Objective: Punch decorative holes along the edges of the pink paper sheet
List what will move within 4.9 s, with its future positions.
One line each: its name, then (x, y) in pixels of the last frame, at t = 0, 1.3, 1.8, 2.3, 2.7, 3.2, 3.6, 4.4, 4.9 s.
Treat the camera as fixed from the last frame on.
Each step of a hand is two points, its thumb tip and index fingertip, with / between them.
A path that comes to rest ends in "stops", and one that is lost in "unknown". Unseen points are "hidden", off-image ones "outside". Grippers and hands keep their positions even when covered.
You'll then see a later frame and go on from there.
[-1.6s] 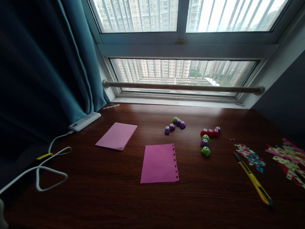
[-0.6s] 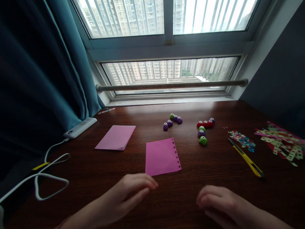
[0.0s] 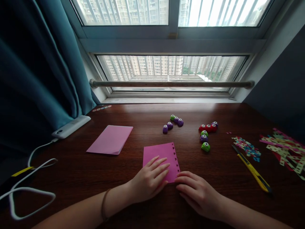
bright pink paper sheet with punched holes: (161, 162) (164, 161) (165, 160) (166, 161) (166, 161) (166, 159) (166, 165) (175, 176) (175, 176)
left hand: (165, 181)/(172, 172) (167, 182)/(174, 171) (166, 180)/(176, 169) (166, 182)/(176, 169) (165, 182)/(176, 170) (167, 180)/(166, 161) (172, 200)/(167, 169) (169, 201)/(178, 177) unknown
right hand: (184, 194)/(176, 190) (186, 192)/(179, 189) (191, 188)/(184, 185) (190, 186)/(184, 184) (202, 162)/(200, 164) (195, 169)/(192, 170) (191, 177)/(184, 170) (192, 176)/(186, 171) (192, 176)/(186, 172)

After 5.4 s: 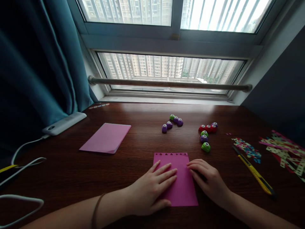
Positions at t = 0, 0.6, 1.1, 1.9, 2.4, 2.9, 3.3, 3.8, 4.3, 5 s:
bright pink paper sheet with punched holes: (173, 178) (173, 179) (172, 178) hidden hidden (173, 178) (173, 179) (166, 181) (157, 180) (175, 174)
purple craft punch: (164, 128) (164, 127) (183, 147) (193, 155) (193, 156) (191, 157) (191, 159) (190, 157) (191, 156) (193, 154)
left hand: (170, 205)/(179, 177) (170, 208)/(178, 179) (168, 185)/(165, 155) unknown
right hand: (193, 172)/(188, 170) (159, 128)/(164, 125) (184, 150)/(182, 144) (193, 161)/(193, 154) (193, 162)/(194, 155) (192, 162)/(192, 156) (191, 164)/(191, 157) (192, 162)/(192, 154) (194, 160)/(193, 154) (195, 158)/(194, 152)

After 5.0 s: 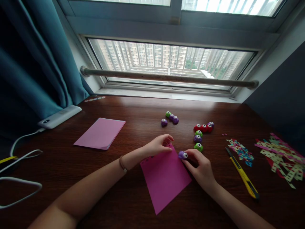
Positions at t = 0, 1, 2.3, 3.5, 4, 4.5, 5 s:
bright pink paper sheet with punched holes: (163, 174) (165, 180) (163, 181) stops
purple craft punch: (183, 155) (183, 156) (178, 162) (179, 161) (182, 161) (182, 160) (179, 160)
left hand: (172, 151)/(174, 143) (177, 155)/(176, 148) (168, 177)/(165, 158) (180, 191)/(176, 156) (178, 169)/(183, 158) (176, 169)/(183, 158) (180, 168)/(177, 146)
right hand: (184, 160)/(185, 154) (184, 161)/(185, 155) (182, 166)/(180, 159) (183, 167)/(180, 155) (185, 170)/(180, 166) (185, 170)/(179, 164) (184, 166)/(181, 154)

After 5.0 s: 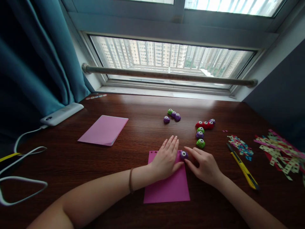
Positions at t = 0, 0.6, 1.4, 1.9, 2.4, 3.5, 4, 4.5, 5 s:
purple craft punch: (183, 155) (195, 143) (197, 139) stops
purple craft punch: (178, 118) (178, 118) (178, 118) (178, 118) (178, 118) (179, 121) (190, 153) (189, 158) (187, 160)
left hand: (184, 162)/(180, 142) (183, 163)/(180, 148) (183, 165)/(179, 154) (184, 165)/(180, 152) (184, 165)/(181, 153) (178, 178)/(175, 150) unknown
right hand: (188, 160)/(184, 149) (198, 145)/(197, 140) (184, 156)/(185, 156) (225, 133)/(226, 131) (250, 130)/(251, 130) (178, 125)/(179, 121) (189, 159)/(189, 151) (190, 163)/(189, 157) (188, 166)/(187, 160)

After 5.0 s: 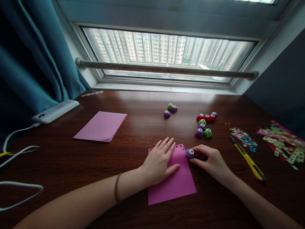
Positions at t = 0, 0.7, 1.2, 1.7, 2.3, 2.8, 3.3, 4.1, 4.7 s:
left hand: (179, 166)/(178, 143) (180, 168)/(181, 144) (180, 166)/(188, 151) (175, 163)/(189, 153) (178, 165)/(190, 155) (179, 164)/(188, 150) (180, 169)/(177, 144) (178, 172)/(180, 143) (179, 172)/(179, 142)
right hand: (191, 159)/(190, 153) (190, 160)/(186, 153) (189, 165)/(186, 156) (191, 166)/(185, 159) (191, 166)/(186, 161) (189, 162)/(185, 155) (193, 153)/(191, 146) (192, 154)/(191, 148) (190, 158)/(190, 153)

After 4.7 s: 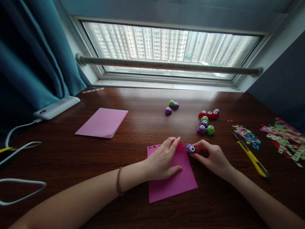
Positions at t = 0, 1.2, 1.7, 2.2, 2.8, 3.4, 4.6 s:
purple craft punch: (191, 149) (189, 150) (185, 151) (186, 152) (186, 153) (186, 151) (203, 136)
left hand: (181, 168)/(181, 138) (181, 169)/(181, 139) (181, 169)/(182, 141) (179, 168)/(188, 147) (183, 163)/(188, 150) (183, 165)/(187, 144) (166, 146)/(171, 149)
right hand: (193, 154)/(193, 150) (193, 155)/(190, 150) (190, 156)/(185, 148) (190, 155)/(186, 147) (191, 159)/(183, 147) (189, 156)/(185, 144) (194, 156)/(186, 149)

